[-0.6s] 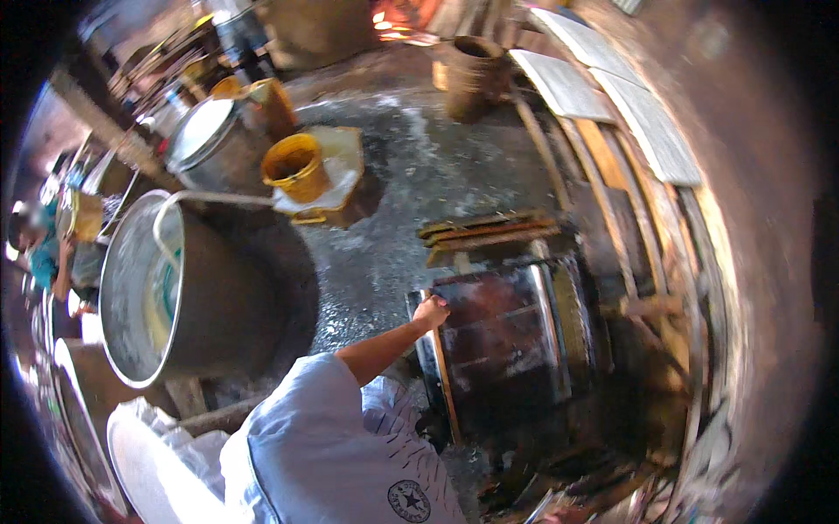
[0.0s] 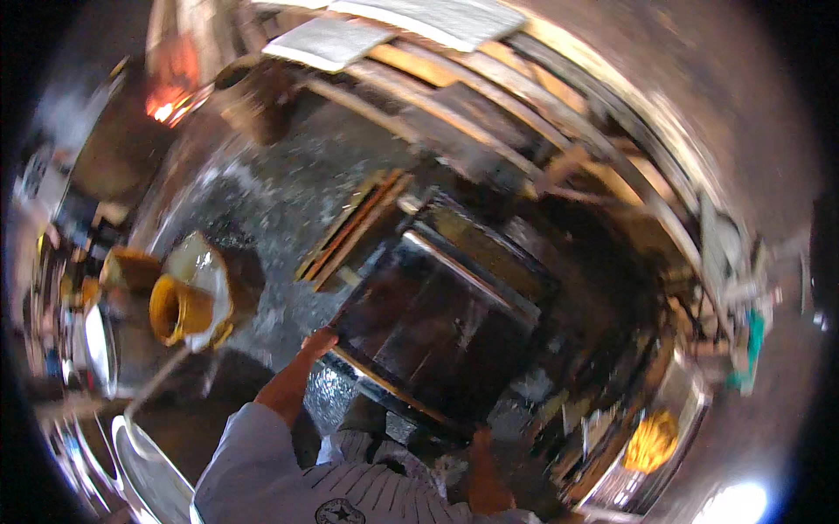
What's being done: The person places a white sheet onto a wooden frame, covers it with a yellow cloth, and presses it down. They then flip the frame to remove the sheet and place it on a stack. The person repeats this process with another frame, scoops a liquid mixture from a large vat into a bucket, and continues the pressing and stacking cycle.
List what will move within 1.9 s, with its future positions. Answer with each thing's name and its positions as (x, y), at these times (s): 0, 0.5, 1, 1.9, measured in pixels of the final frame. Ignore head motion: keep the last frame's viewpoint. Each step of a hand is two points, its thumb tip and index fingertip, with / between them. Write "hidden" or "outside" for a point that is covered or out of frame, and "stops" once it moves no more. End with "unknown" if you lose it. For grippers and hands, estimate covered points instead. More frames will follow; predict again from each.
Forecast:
dark wooden press board: (427, 330) (557, 415) (657, 502) (643, 460)
left hand: (335, 339)/(332, 337) (408, 367)/(414, 368) (629, 433)/(618, 432) (409, 351)/(408, 333)
right hand: (474, 426)/(473, 424) (563, 519)/(573, 513) outside (470, 321)/(471, 319)

